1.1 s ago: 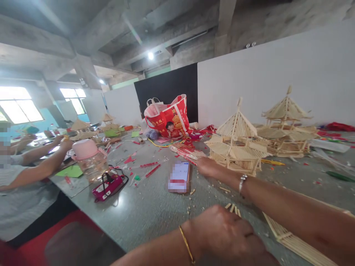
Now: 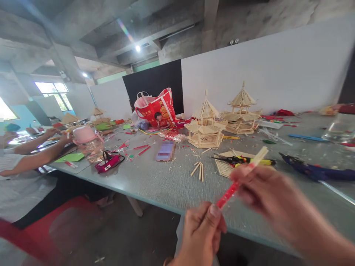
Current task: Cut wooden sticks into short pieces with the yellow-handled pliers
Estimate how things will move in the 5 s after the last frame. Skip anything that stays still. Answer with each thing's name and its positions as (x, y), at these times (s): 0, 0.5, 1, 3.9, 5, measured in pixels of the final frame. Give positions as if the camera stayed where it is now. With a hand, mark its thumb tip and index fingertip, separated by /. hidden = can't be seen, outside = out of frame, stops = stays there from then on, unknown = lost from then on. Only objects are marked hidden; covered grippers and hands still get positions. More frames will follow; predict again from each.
long wooden stick: (242, 176) (229, 207) (202, 171) (194, 154) (194, 142)
long wooden stick: (244, 178) (230, 209) (202, 174) hidden (215, 166)
right hand: (233, 171)/(235, 187) (249, 197)/(255, 210) (225, 191)/(233, 208) unknown

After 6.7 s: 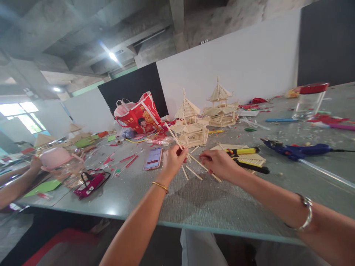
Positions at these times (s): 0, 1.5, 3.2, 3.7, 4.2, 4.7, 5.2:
yellow-and-black pliers: (232, 154) (232, 154) (227, 159) (236, 157) (201, 170) (224, 156) (246, 148)
long wooden stick: (178, 142) (189, 146) (187, 145) (180, 146) (189, 144) (185, 137) (189, 142)
left hand: (189, 149)/(187, 151) (194, 155)/(194, 159) (194, 157)/(193, 159) (189, 150)/(188, 151) (205, 154)/(204, 154) (196, 153)/(193, 157) (196, 156)/(194, 159)
right hand: (203, 161)/(200, 165) (206, 154)/(206, 159) (239, 157)/(240, 153) (241, 168)/(240, 166) (201, 171)/(208, 167) (208, 159)/(213, 155) (216, 153)/(222, 151)

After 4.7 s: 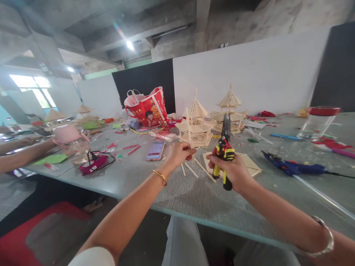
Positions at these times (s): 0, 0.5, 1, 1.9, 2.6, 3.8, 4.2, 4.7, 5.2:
yellow-and-black pliers: (224, 150) (232, 148) (233, 149) (235, 149) (228, 150) (228, 155) (226, 153) (241, 145) (239, 145)
long wooden stick: (190, 134) (191, 140) (192, 139) (190, 136) (205, 137) (230, 155) (212, 145) (199, 149) (190, 152)
left hand: (197, 151)/(193, 154) (196, 155)/(194, 157) (196, 154)/(193, 157) (197, 145)/(198, 144) (216, 149)/(212, 150) (211, 157)/(213, 157) (208, 157)/(204, 161) (201, 160)/(196, 161) (183, 159)/(185, 160)
right hand: (208, 157)/(213, 155) (216, 153)/(222, 153) (218, 153)/(223, 152) (217, 155)/(223, 153) (212, 160)/(215, 158) (220, 166)/(216, 161) (219, 161)/(216, 157) (225, 152)/(228, 150) (224, 154)/(227, 152)

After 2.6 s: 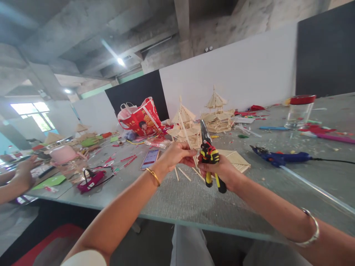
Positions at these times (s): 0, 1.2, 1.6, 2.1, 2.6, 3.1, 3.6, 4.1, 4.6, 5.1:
yellow-and-black pliers: (209, 153) (208, 158) (209, 155) (222, 146) (221, 146) (218, 148) (209, 154) (207, 157) (218, 147) (218, 149)
long wooden stick: (189, 143) (213, 157) (199, 149) (189, 153) (182, 158) (179, 158) (191, 143) (188, 147) (181, 146) (180, 147)
left hand: (199, 153)/(197, 154) (196, 161)/(198, 160) (196, 161)/(194, 165) (192, 164)/(187, 166) (176, 165)/(177, 166) (177, 167)/(174, 168) (202, 153)/(197, 157) (200, 153)/(195, 156) (186, 158)/(185, 159) (186, 162)/(185, 164)
right hand: (197, 164)/(200, 162) (203, 170)/(200, 165) (204, 164)/(202, 161) (210, 154)/(213, 152) (210, 156)/(213, 154) (206, 158)/(209, 155) (197, 165)/(199, 166) (196, 171)/(197, 168) (206, 157)/(208, 154) (206, 159)/(208, 156)

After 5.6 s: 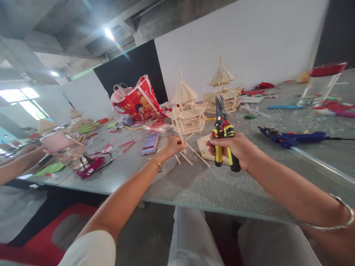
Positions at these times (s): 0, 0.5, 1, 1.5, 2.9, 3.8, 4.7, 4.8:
yellow-and-black pliers: (224, 129) (223, 130) (217, 134) (214, 137) (220, 152) (219, 164) (212, 169) (212, 169)
long wooden stick: (179, 131) (170, 130) (179, 132) (191, 124) (177, 139) (182, 148) (170, 159) (170, 159)
short wooden stick: hidden hidden (186, 152) hidden (169, 167) (174, 171) (162, 177) (162, 177)
left hand: (186, 146)/(185, 148) (184, 142)/(183, 142) (190, 148)/(186, 147) (203, 142)/(202, 141) (177, 165)/(174, 166) (180, 172)/(175, 173) (168, 179)/(164, 180) (168, 179)/(164, 180)
right hand: (210, 143)/(212, 139) (209, 141)/(212, 138) (202, 147)/(206, 145) (198, 152)/(205, 151) (213, 160)/(217, 155) (213, 168)/(210, 163) (214, 179)/(205, 170) (216, 178)/(207, 171)

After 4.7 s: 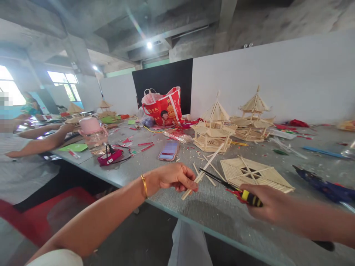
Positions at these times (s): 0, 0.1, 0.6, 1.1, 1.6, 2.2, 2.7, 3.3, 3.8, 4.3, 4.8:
yellow-and-black pliers: (244, 195) (245, 195) (240, 192) (245, 195) (245, 199) (239, 194) (244, 199) (248, 196) (245, 204) (248, 198) (258, 183)
long wooden stick: (204, 170) (204, 170) (203, 169) (207, 171) (208, 173) (206, 171) (207, 173) (211, 172) (212, 182) hidden hidden
short wooden stick: (192, 187) (193, 187) (192, 187) (195, 185) (199, 189) (197, 183) (200, 190) (203, 188) (202, 192) (182, 156) (200, 157)
short wooden stick piece: hidden hidden hidden hidden hidden hidden hidden hidden hidden (181, 152) (197, 156)
left hand: (200, 191)/(193, 190) (200, 191)/(193, 190) (199, 189)/(191, 188) (201, 186)/(197, 191) (203, 189)/(200, 195) (202, 184)/(200, 189) (200, 188)/(203, 197) (202, 187)/(204, 194) (207, 195)/(202, 197) (186, 156)/(185, 159) (205, 158)/(202, 161)
right hand: (246, 206)/(233, 193) (250, 206)/(236, 195) (241, 200)/(235, 200) (245, 207)/(234, 196) (249, 211)/(233, 201) (249, 215)/(243, 212) (252, 217)/(241, 212) (245, 209)/(230, 199) (259, 227)/(257, 223) (249, 226)/(256, 224) (244, 189)/(247, 192)

